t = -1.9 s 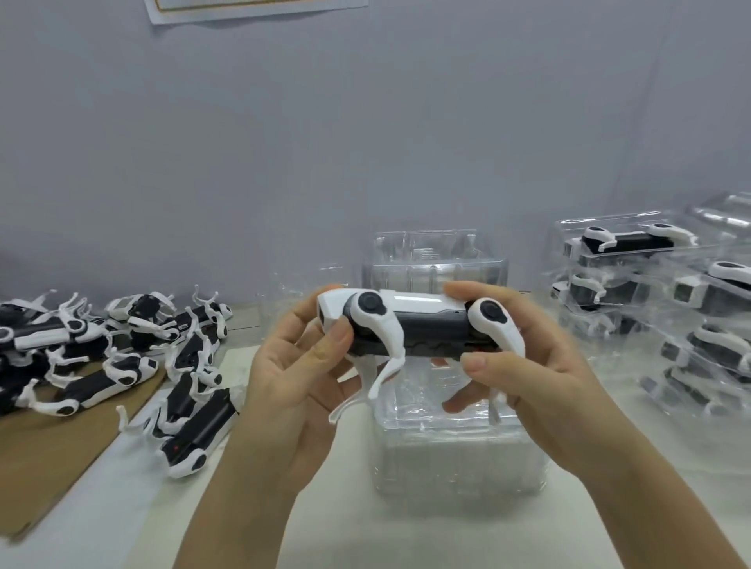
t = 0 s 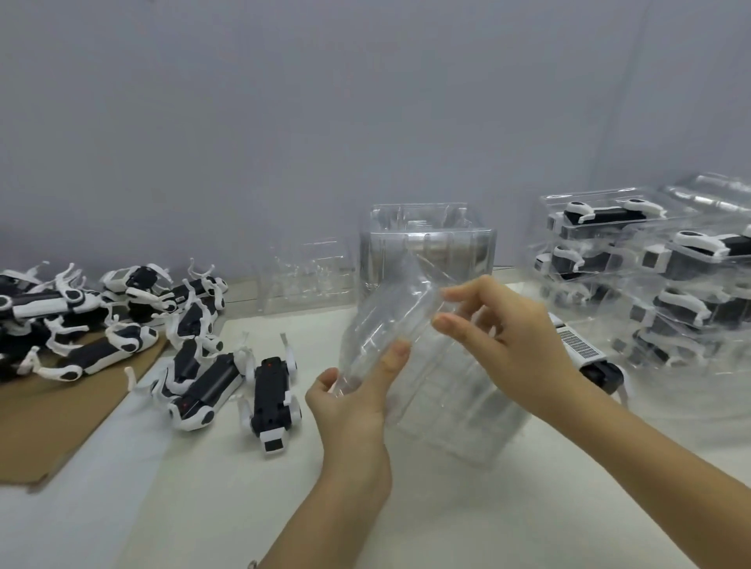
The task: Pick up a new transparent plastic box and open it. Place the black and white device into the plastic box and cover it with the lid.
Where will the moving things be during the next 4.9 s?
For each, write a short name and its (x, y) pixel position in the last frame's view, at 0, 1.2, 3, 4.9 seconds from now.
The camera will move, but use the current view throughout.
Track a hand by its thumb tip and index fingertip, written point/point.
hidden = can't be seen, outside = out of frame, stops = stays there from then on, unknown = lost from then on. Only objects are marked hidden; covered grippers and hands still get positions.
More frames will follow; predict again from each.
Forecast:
black and white robot dog: (583, 355) (583, 355) hidden (545, 410)
clear plastic box: (405, 334) (693, 303) (484, 509) outside
short stack of clear plastic boxes: (446, 397) (415, 381) (458, 398) (458, 398)
left hand: (404, 352)/(352, 347) (367, 409)/(385, 425) outside/(392, 426) outside/(403, 397)
right hand: (433, 313)/(439, 301) outside/(743, 274) unknown

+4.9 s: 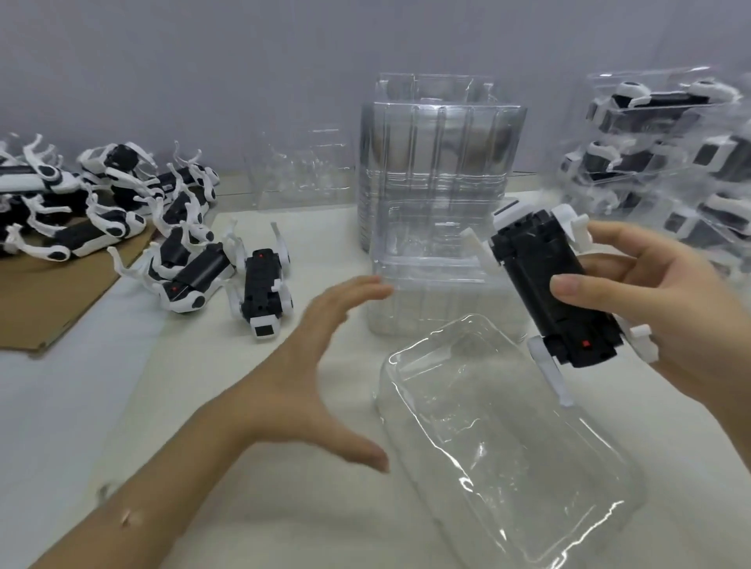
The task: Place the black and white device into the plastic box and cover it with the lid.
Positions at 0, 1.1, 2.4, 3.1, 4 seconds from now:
black and white robot dog: (557, 287) (436, 333) (446, 375) stops
clear plastic box: (505, 446) (445, 380) stops
short stack of clear plastic boxes: (446, 276) (446, 276) (468, 232) (448, 37) (447, 49)
left hand: (396, 462)/(396, 285) (394, 422)/(358, 296) (441, 269)/(416, 229) outside/(370, 17) (392, 24)/(368, 42)
right hand: (590, 307)/(549, 233) (431, 342)/(398, 304) (538, 262)/(521, 227) outside outside

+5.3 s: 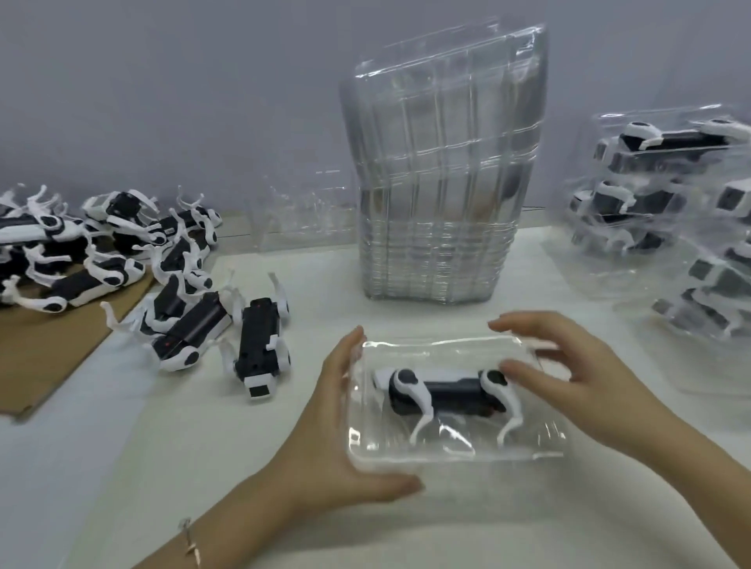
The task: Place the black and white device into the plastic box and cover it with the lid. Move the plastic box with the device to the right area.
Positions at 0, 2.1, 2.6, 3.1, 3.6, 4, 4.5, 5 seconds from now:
black and white robot dog: (446, 394) hidden hidden outside outside outside outside outside
clear plastic box: (455, 405) hidden hidden outside outside outside outside outside
stack of boxed robot dogs: (716, 270) (716, 270) (716, 270) (716, 270) (716, 270) outside outside outside

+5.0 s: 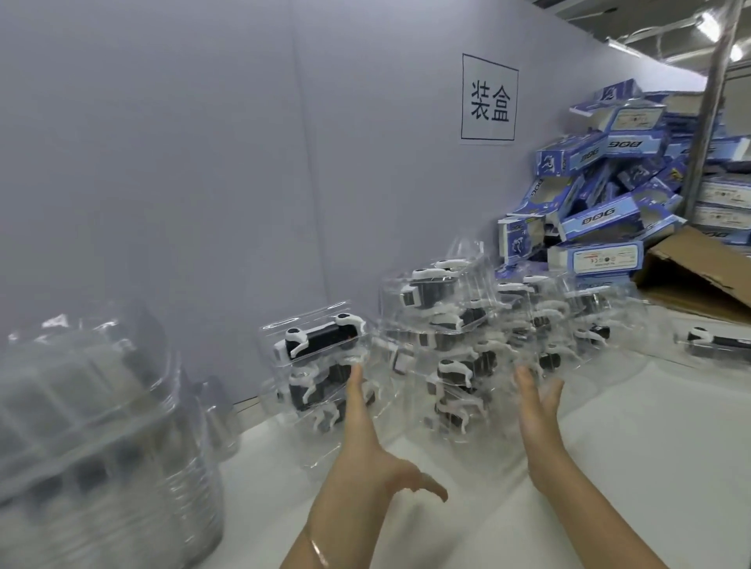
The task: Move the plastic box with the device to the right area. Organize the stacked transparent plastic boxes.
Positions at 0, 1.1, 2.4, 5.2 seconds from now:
short stack of clear plastic boxes: (82, 405) (82, 405) outside outside
left hand: (364, 356)/(371, 395) outside outside outside/(17, 433)
right hand: (519, 367)/(558, 374) (216, 422)/(249, 349) outside outside/(85, 387)

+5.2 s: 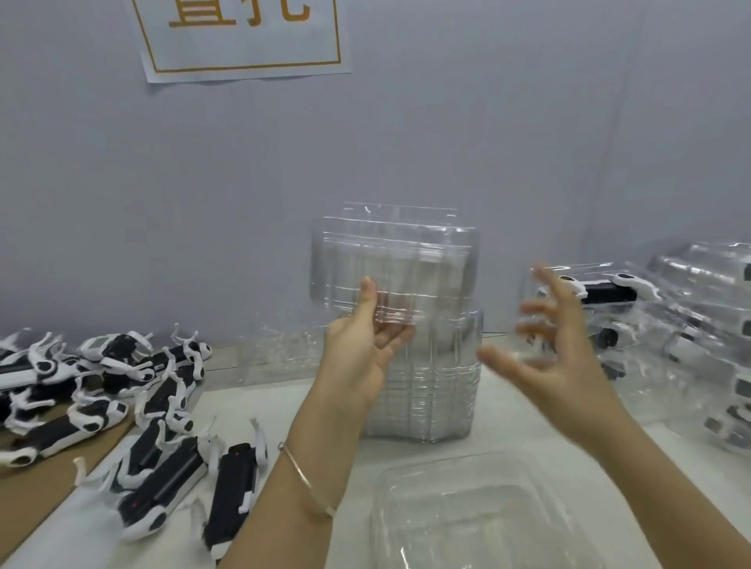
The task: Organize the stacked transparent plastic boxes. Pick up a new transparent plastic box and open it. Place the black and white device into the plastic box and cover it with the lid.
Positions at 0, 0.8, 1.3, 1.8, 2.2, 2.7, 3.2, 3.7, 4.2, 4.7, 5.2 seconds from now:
short stack of clear plastic boxes: (395, 264) (413, 261) (403, 281) stops
clear plastic box: (481, 522) (481, 522) (481, 522) (481, 522) (481, 522) (481, 522) (481, 522) outside outside outside (405, 564)
black and white robot dog: (61, 432) (61, 432) (61, 432) hidden hidden hidden (411, 418) (426, 459) (418, 481) (444, 446) (406, 498)
left hand: (373, 280)/(394, 297) (400, 278)/(337, 232) (378, 322)/(310, 271) unknown
right hand: (466, 377)/(508, 271) (441, 281)/(474, 212) (449, 306)/(506, 207) unknown

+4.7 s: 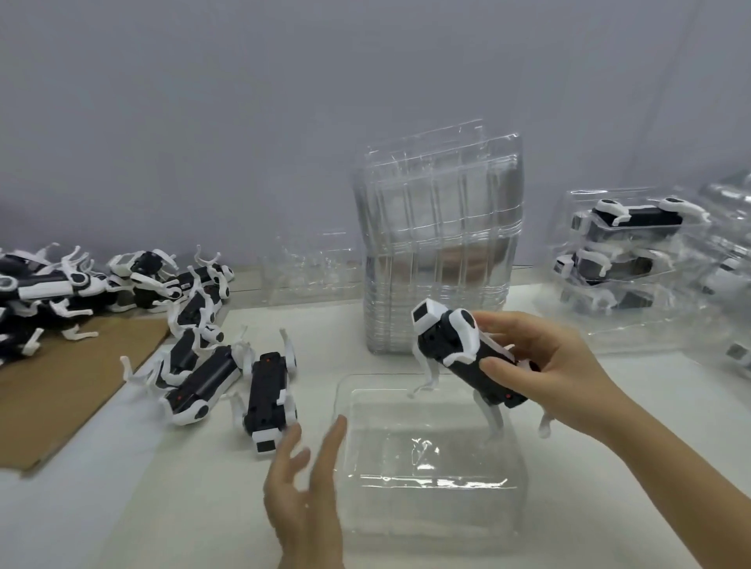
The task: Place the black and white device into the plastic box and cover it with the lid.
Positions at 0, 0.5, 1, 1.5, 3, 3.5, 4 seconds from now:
clear plastic box: (429, 460) (434, 449) (433, 449) (433, 450) hidden hidden (404, 352)
black and white robot dog: (472, 355) (428, 404) (420, 414) (426, 418) hidden hidden (401, 333)
left hand: (365, 455)/(312, 428) (396, 489)/(365, 367) (400, 488)/(370, 368) (389, 401)/(351, 351) unknown
right hand: (483, 363)/(466, 320) (433, 400)/(383, 386) (423, 414)/(397, 389) (463, 378)/(485, 342) unknown

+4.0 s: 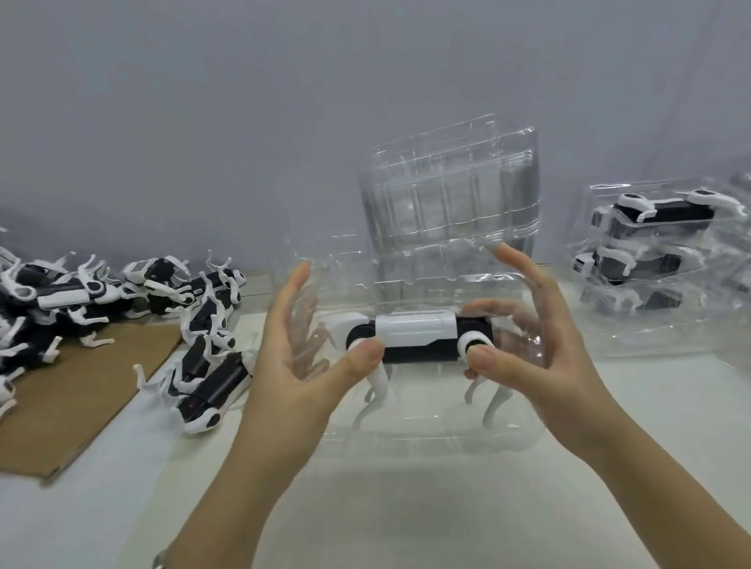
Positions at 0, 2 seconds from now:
clear plastic box: (417, 358) (684, 391)
black and white robot dog: (413, 338) (673, 372)

